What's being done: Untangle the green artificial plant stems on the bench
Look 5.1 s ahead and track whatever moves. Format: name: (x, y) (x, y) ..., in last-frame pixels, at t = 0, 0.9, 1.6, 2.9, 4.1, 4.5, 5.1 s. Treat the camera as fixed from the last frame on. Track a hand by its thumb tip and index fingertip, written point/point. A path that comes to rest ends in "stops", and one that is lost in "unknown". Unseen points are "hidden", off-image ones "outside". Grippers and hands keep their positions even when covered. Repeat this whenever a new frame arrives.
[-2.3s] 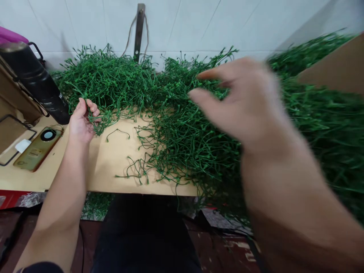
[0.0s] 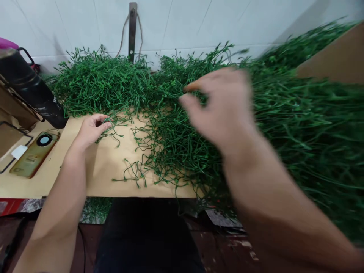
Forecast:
tangled bunch of green artificial stems: (114, 124) (109, 123) hidden (109, 124) (102, 122) (112, 120) (100, 121)
left hand: (112, 125)/(109, 122) (110, 121)/(106, 111) unknown
right hand: (165, 107)/(170, 111) (117, 119)/(121, 126) (118, 130)/(125, 140) (133, 126)/(132, 130) (133, 124)/(134, 132) (130, 144)/(129, 152) (140, 125)/(142, 135)

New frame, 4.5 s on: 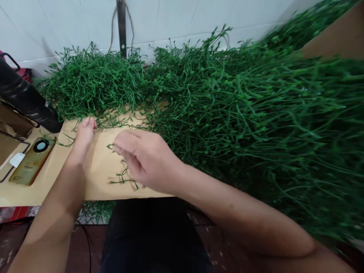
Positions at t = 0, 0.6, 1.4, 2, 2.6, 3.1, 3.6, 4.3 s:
tangled bunch of green artificial stems: (105, 121) (92, 123) (92, 123) (96, 124) (91, 121) (101, 136) (103, 142) (103, 136)
left hand: (97, 115)/(97, 125) (131, 128)/(130, 133) (135, 138)/(136, 138) (89, 120)/(87, 120) (82, 120)/(81, 120) (104, 115)/(99, 119) (109, 118)/(108, 119) (106, 133)/(103, 130)
right hand: (121, 147)/(121, 155) (133, 124)/(135, 135) (213, 92)/(212, 86) (139, 148)/(141, 144) (106, 131)/(108, 130) (102, 130)/(99, 126) (100, 130)/(104, 134) (157, 61)/(144, 68)

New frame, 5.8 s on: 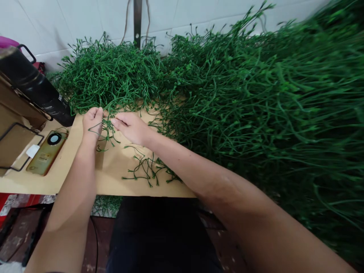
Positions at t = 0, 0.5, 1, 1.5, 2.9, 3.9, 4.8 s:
tangled bunch of green artificial stems: (107, 129) (114, 127) (108, 131) (99, 132) (92, 151) (87, 131) (87, 131)
green artificial sprig with bud: hidden hidden hidden hidden hidden (116, 101) (124, 109)
left hand: (101, 108)/(103, 115) (112, 108)/(113, 117) (97, 110)/(100, 118) (104, 103)/(106, 114) (88, 114)/(90, 116) (111, 107)/(112, 102) (126, 113)/(128, 117)
right hand: (111, 121)/(119, 130) (119, 135)/(123, 142) (147, 126)/(162, 140) unknown

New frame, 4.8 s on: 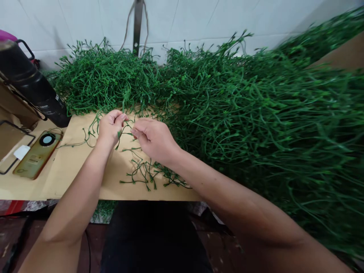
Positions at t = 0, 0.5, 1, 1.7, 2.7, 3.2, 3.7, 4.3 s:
green artificial sprig with bud: (125, 112) (114, 113) (119, 114) (119, 125) (37, 166) outside (42, 210) hidden
left hand: (125, 116)/(128, 121) (119, 111)/(120, 117) (128, 113)/(125, 119) (123, 113)/(120, 120) (32, 187)/(46, 183) outside (33, 243)/(33, 246) (78, 127)/(78, 125)
right hand: (134, 130)/(138, 139) (186, 102)/(180, 122) (181, 116)/(184, 105) (127, 144)/(128, 149) unknown

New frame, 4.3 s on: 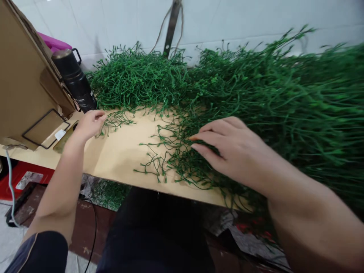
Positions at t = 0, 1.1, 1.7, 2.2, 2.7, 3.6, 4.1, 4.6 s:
tangled bunch of green artificial stems: (116, 121) (143, 122) (142, 125) (134, 125) (136, 127) (142, 127) (123, 123) (144, 125)
left hand: (105, 117)/(105, 115) (143, 114)/(143, 116) (140, 117)/(141, 120) (134, 113)/(133, 119) (142, 113)/(142, 118) (146, 116)/(143, 122) (128, 109)/(127, 115) (148, 105)/(149, 111)
right hand: (193, 145)/(190, 143) (153, 117)/(152, 116) (152, 121)/(152, 125) (171, 117)/(170, 123) (194, 103)/(207, 79) (151, 117)/(154, 126) (152, 138)/(160, 148) (235, 81)/(231, 76)

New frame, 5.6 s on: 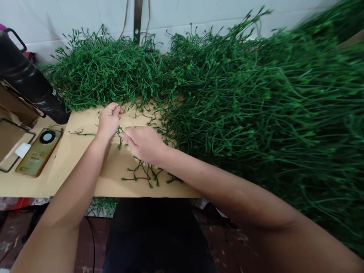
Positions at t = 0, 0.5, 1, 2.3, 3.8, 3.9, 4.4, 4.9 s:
tangled bunch of green artificial stems: (119, 132) (129, 133) (136, 132) (128, 126) (132, 125) (129, 125) (130, 126) (131, 128)
right hand: (121, 135)/(127, 141) (139, 117)/(140, 127) (146, 109)/(147, 120) (286, 43)/outside (139, 105)/(140, 112) (133, 117)/(137, 120) (131, 111)/(133, 120) (131, 117)/(135, 123)

